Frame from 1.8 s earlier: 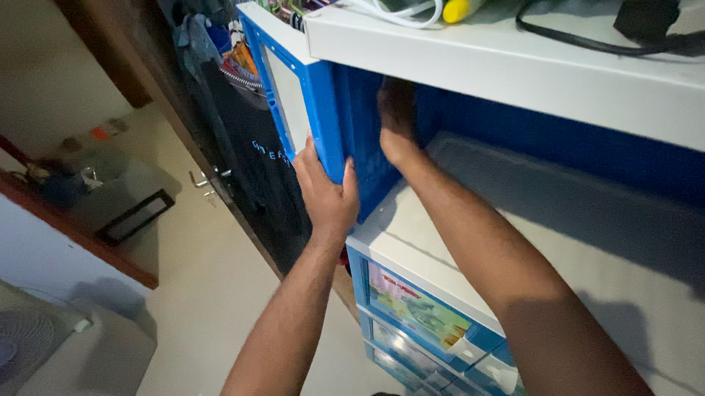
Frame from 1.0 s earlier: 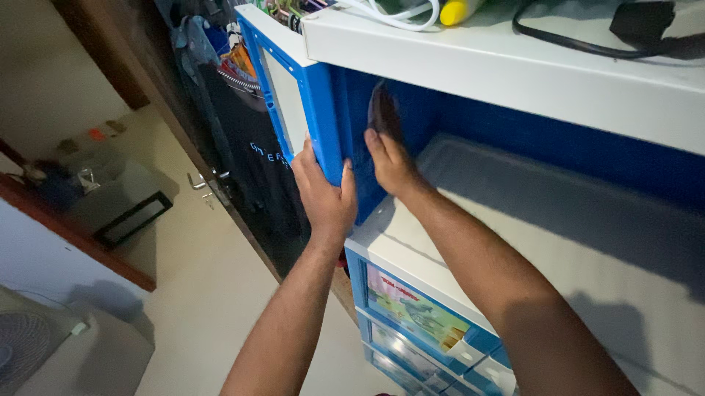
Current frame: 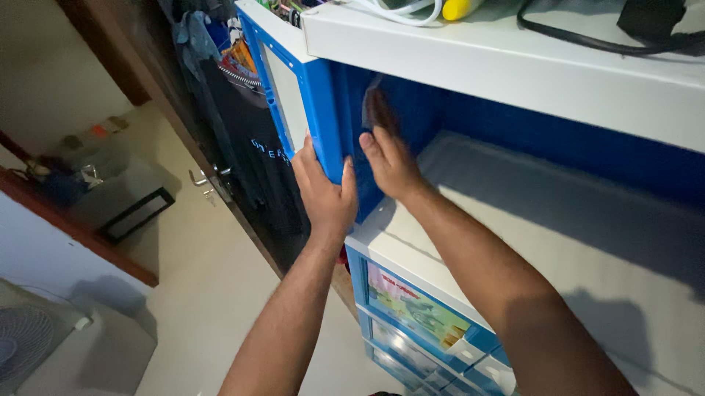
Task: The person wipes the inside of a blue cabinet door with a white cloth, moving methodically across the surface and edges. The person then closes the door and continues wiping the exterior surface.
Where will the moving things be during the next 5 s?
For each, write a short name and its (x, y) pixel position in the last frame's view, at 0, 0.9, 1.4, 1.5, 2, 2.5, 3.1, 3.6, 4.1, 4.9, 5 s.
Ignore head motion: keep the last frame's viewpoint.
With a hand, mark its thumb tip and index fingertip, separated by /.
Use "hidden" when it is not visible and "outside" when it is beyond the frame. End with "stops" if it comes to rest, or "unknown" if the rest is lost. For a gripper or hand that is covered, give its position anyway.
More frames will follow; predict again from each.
white cloth: (372, 97) (366, 107) (365, 83) (367, 81) (398, 104) (396, 103) (403, 97) (396, 121) (394, 125) (400, 126) (394, 139)
right hand: (363, 138)/(369, 100) (350, 159)/(352, 110) (351, 142)/(349, 78) (346, 136)/(347, 77) (387, 134)/(397, 104) (396, 117)/(399, 91) (398, 113)/(405, 89) (389, 146)/(395, 125) (393, 148)/(395, 128) (388, 148)/(386, 150) (386, 166)/(387, 163)

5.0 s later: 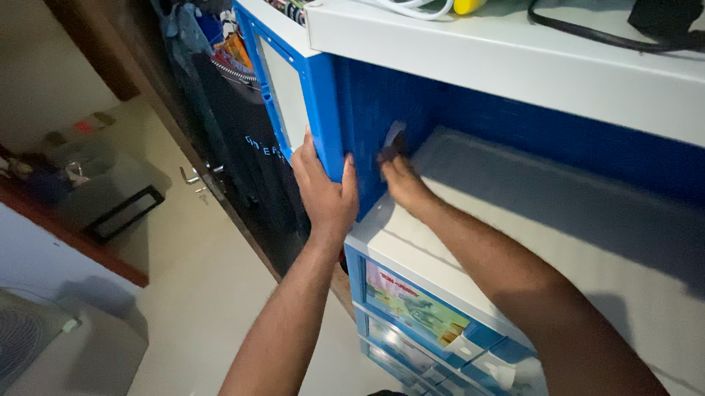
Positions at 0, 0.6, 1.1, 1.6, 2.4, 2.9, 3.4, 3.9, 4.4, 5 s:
white cloth: (393, 135) (394, 144) (396, 145) (399, 136) (401, 126) (396, 155) (398, 150) (393, 156) (386, 167) (377, 203)
right hand: (386, 163)/(385, 159) (384, 160)/(377, 151) (389, 145)/(390, 153) (388, 145)/(388, 150) (393, 146)/(384, 155) (400, 147)/(398, 157) (387, 163)/(387, 176) (386, 172)/(378, 172) (379, 174)/(374, 174) (379, 233)/(374, 223)

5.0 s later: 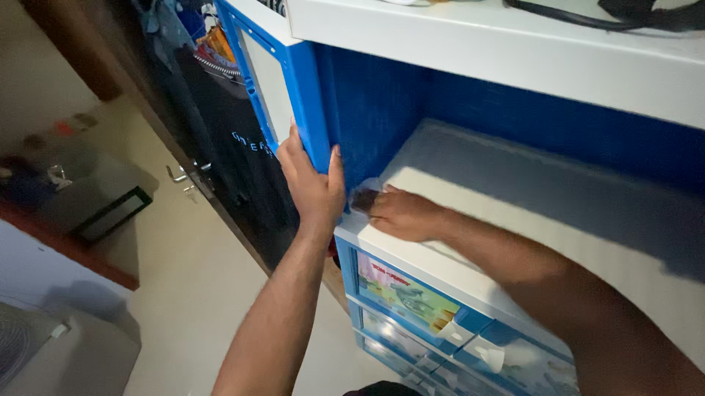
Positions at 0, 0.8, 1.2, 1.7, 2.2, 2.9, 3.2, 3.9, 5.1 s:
white cloth: (366, 195) (395, 151) (364, 198) (347, 232) (376, 245) (356, 246) (340, 239) (458, 289) (257, 274)
blue cabinet door with white panel: (269, 81) (271, 80) (270, 92) (263, 112) (265, 119) (264, 129) (263, 125) (240, 116) (191, 178)
left hand: (333, 151)/(291, 118) (333, 150)/(291, 119) (336, 151)/(289, 119) (323, 199)/(296, 161) (322, 211)/(305, 182) (320, 212)/(305, 185) (322, 212)/(306, 184) (324, 213)/(304, 189) (144, 272)/(123, 247)
right hand: (369, 224)/(363, 214) (390, 167)/(391, 167) (366, 226)/(379, 232) (347, 271)/(347, 236) (358, 277)/(371, 243) (362, 287)/(351, 250) (342, 280)/(331, 241) (423, 322)/(441, 282) (265, 268)/(260, 251)

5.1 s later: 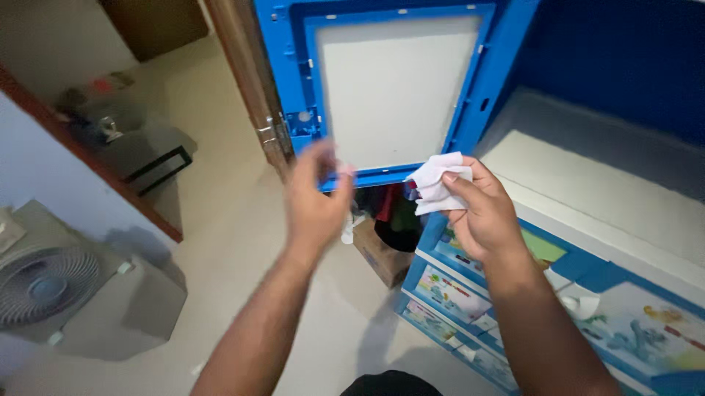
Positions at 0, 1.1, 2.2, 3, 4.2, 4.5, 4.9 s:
white cloth: (438, 183) (403, 229) (404, 54) (460, 37) (378, 49) (354, 51) (456, 35)
left hand: (348, 169)/(330, 146) (401, 216)/(393, 212) (311, 126)/(305, 120) (314, 129)/(306, 123) (312, 121)/(307, 114) stops
right hand: (450, 176)/(442, 163) (400, 234)/(397, 194) (357, 89)/(395, 44) (410, 63)/(450, 28) (344, 98)/(367, 46) (325, 104)/(347, 53) (406, 75)/(445, 32)

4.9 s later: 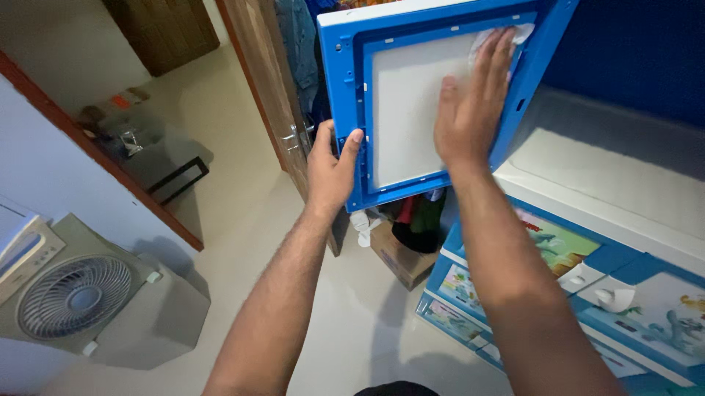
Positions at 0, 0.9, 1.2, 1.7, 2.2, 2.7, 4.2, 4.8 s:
white cloth: (498, 44) (398, 90) (395, 113) (456, 156) (433, 157) (479, 115) (413, 155) (451, 150)
right hand: (447, 82)/(487, 41) (384, 148)/(378, 104) (373, 170)/(377, 123) (424, 176)/(453, 148) (414, 169)/(436, 154) (448, 113)/(482, 100) (386, 196)/(415, 152) (399, 174)/(440, 143)

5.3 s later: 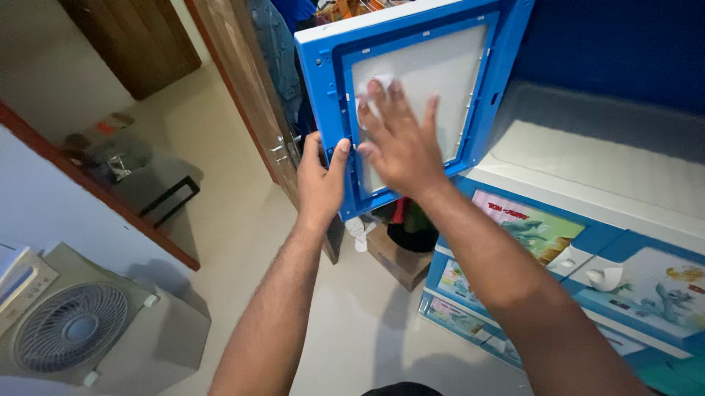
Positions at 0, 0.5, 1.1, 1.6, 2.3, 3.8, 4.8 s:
white cloth: (381, 89) (381, 73) (382, 180) (448, 161) (415, 65) (385, 87) (407, 73)
right hand: (367, 144)/(373, 95) (347, 120)/(359, 71) (365, 219)/(366, 191) (422, 174)/(447, 157) (375, 112)/(397, 59) (362, 140)/(363, 91) (372, 126)/(382, 72)

